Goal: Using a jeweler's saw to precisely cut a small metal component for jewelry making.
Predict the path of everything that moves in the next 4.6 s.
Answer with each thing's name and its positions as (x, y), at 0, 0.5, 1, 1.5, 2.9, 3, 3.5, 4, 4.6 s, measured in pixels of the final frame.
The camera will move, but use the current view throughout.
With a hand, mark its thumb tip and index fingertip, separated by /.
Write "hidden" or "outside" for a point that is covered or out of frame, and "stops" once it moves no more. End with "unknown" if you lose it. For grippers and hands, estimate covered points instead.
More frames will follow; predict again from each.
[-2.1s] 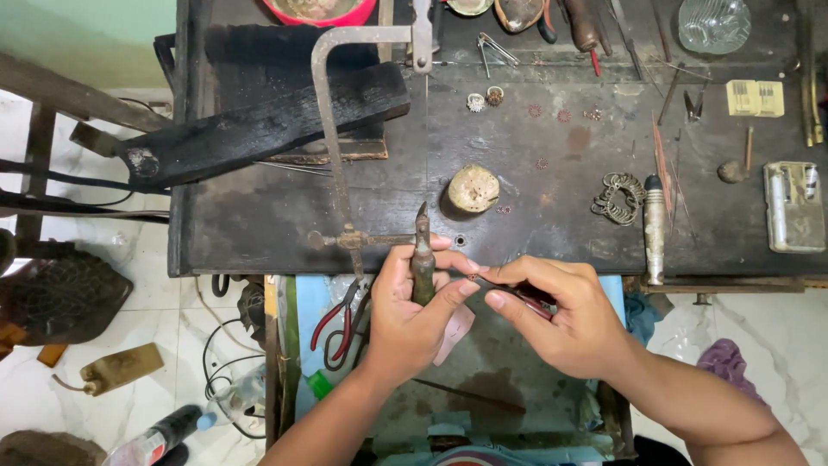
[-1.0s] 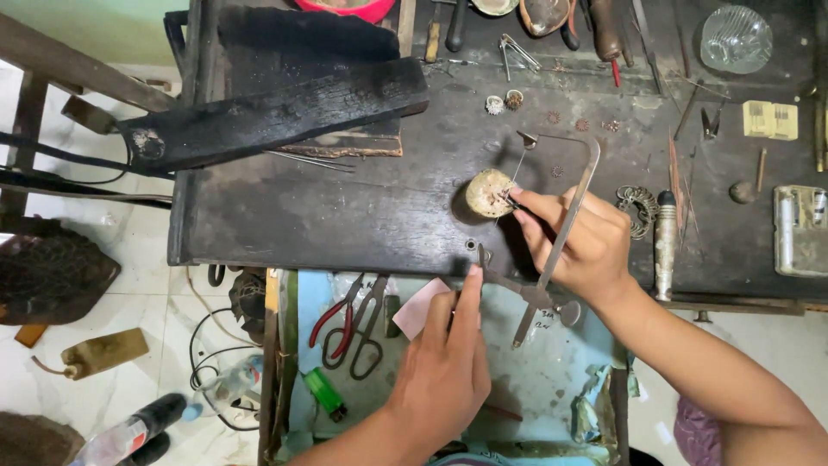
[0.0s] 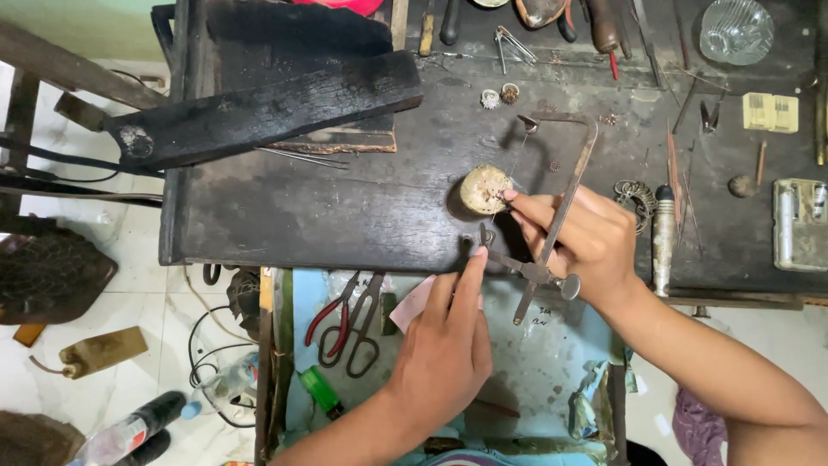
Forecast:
jeweler's saw: (554, 232) (554, 235) (547, 246) (541, 263) (548, 243) (543, 252) (538, 270) (536, 255) (538, 256)
left hand: (477, 308)/(479, 251) (475, 313)/(480, 252) (470, 324)/(471, 268) (466, 335)/(469, 281) (472, 318)/(473, 266) (468, 328)/(469, 274) (464, 349)/(463, 293) (464, 333)/(466, 277) (466, 330)/(466, 274)

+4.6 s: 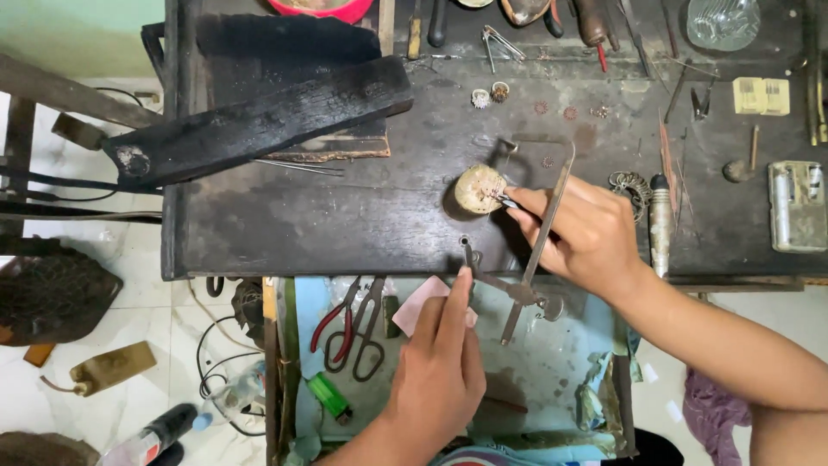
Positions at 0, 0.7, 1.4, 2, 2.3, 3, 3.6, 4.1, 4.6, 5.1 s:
jeweler's saw: (536, 252) (529, 246) (458, 224) (423, 221) (422, 223) (389, 242) (316, 184) (322, 180) (318, 169) (311, 176)
small red-handled gripping pliers: (517, 208) (518, 210) (521, 210) (523, 213) (523, 216) (523, 213) (547, 316) (564, 328) (543, 313) (544, 316)
tiny copper jewelry component: (493, 195) (493, 196) (495, 195) (494, 194) (493, 197) (495, 196) (514, 305) (506, 304) (496, 283) (496, 287)
left hand: (468, 329)/(465, 275) (467, 324)/(464, 270) (459, 319)/(454, 277) (451, 315)/(453, 272) (447, 319)/(451, 278) (424, 336)/(430, 295) (491, 316)/(454, 269) (494, 314)/(460, 252) (488, 296)/(452, 237) (491, 295)/(452, 239)
right hand: (511, 212)/(514, 196) (516, 210)/(513, 196) (512, 207)/(515, 195) (512, 207)/(515, 197) (512, 210)/(514, 198) (514, 207)/(515, 198) (545, 317)/(547, 293) (537, 328)/(531, 298) (514, 317)/(508, 285) (514, 318)/(503, 277)

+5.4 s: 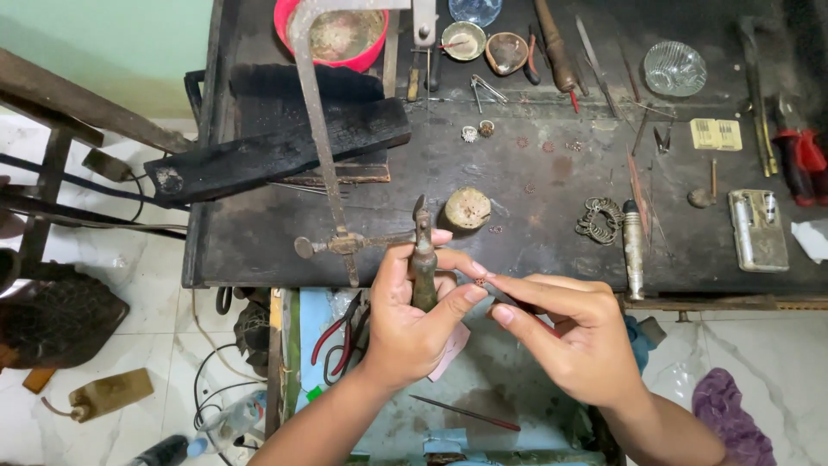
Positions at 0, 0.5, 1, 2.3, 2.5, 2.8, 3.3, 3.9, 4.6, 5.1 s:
jeweler's saw: (331, 183) (337, 188) (331, 223) (420, 221) (420, 235) (503, 248) (524, 235) (523, 231) (517, 234) (515, 239)
small red-handled gripping pliers: (520, 307) (521, 310) (537, 221) (523, 225) (510, 223) (508, 228) stops
tiny copper jewelry component: (479, 281) (478, 283) (510, 194) (498, 201) (484, 203) (480, 212) stops
left hand: (476, 288)/(446, 241) (476, 291)/(445, 247) (385, 288)/(372, 269) (394, 286)/(389, 253) (392, 287)/(390, 254) (426, 299)/(432, 265) (461, 298)/(463, 257) (466, 296)/(467, 255) (465, 298)/(464, 258) (464, 301)/(463, 262)
right hand: (497, 311)/(485, 279) (495, 312)/(481, 278) (523, 216)/(519, 201) (508, 219)/(507, 212) (499, 220)/(502, 213) (494, 228)/(502, 210) (498, 225)/(491, 216) (499, 227)/(491, 217) (509, 224)/(493, 219) (497, 225)/(491, 217)

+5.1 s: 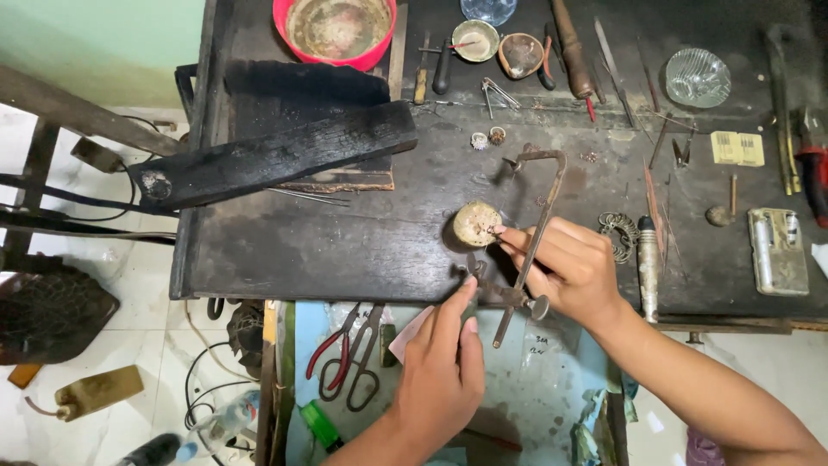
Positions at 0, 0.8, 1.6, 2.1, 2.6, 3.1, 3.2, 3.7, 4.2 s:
jeweler's saw: (528, 260) (527, 273) (518, 290) (522, 295) (531, 284) (531, 285) (525, 303) (534, 279) (522, 305)
left hand: (471, 325)/(471, 282) (466, 338)/(467, 296) (460, 361)/(459, 315) (457, 364)/(458, 317) (463, 354)/(462, 308) (459, 357)/(462, 310) (454, 376)/(457, 326) (463, 350)/(466, 302) (455, 374)/(457, 326)

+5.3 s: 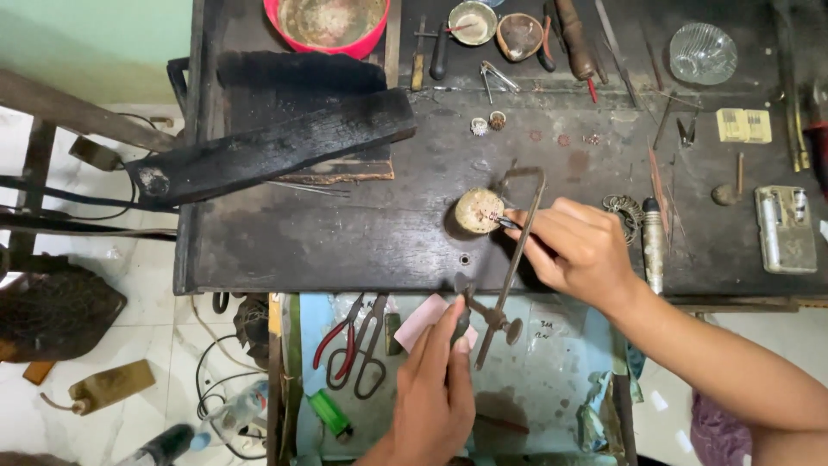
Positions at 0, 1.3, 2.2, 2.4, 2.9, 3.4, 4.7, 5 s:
jeweler's saw: (510, 277) (431, 237) (365, 242) (340, 242) (340, 239) (545, 267) (544, 247) (542, 251)
small red-handled gripping pliers: (516, 228) (523, 230) (526, 228) (549, 219) (593, 261) (516, 228) stops
tiny copper jewelry component: (490, 216) (494, 216) (500, 215) (522, 210) (561, 248) (488, 216) stops
left hand: (465, 346)/(461, 301) (455, 328)/(458, 289) (394, 338)/(396, 302) (359, 321)/(355, 287) (351, 321)/(357, 285) (462, 328)/(466, 288) (477, 314)/(475, 268) (476, 322)/(474, 274)
right hand: (512, 226)/(515, 218) (511, 228)/(516, 218) (515, 220)/(519, 210) (547, 222)/(547, 204) (599, 260)/(593, 238) (510, 231)/(505, 213) stops

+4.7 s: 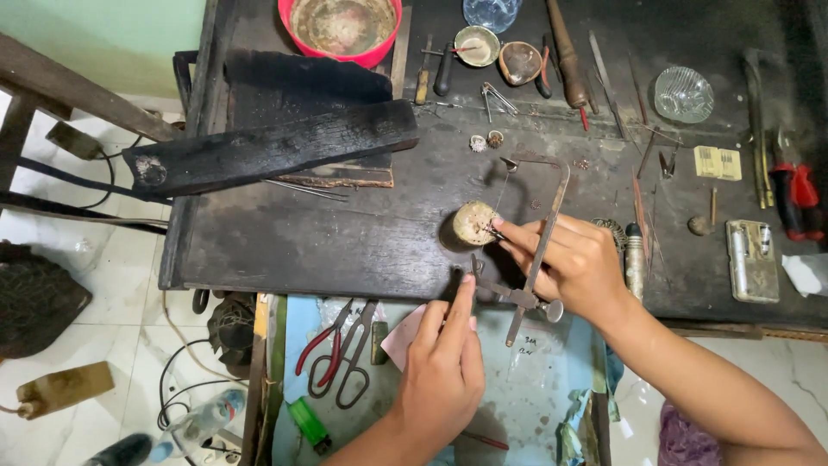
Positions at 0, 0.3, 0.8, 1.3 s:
jeweler's saw: (537, 261) (535, 266) (525, 291) (334, 252)
small red-handled gripping pliers: (508, 241) (508, 239) (510, 240) (529, 240)
tiny copper jewelry component: (488, 228) (484, 226) (486, 228) (507, 227)
left hand: (470, 325)/(469, 278) (468, 333)/(469, 285) (453, 359)/(458, 310) (366, 350)/(360, 310)
right hand: (505, 245)/(500, 226) (504, 244)/(500, 225) (503, 245)/(503, 228) (530, 234)/(525, 219)

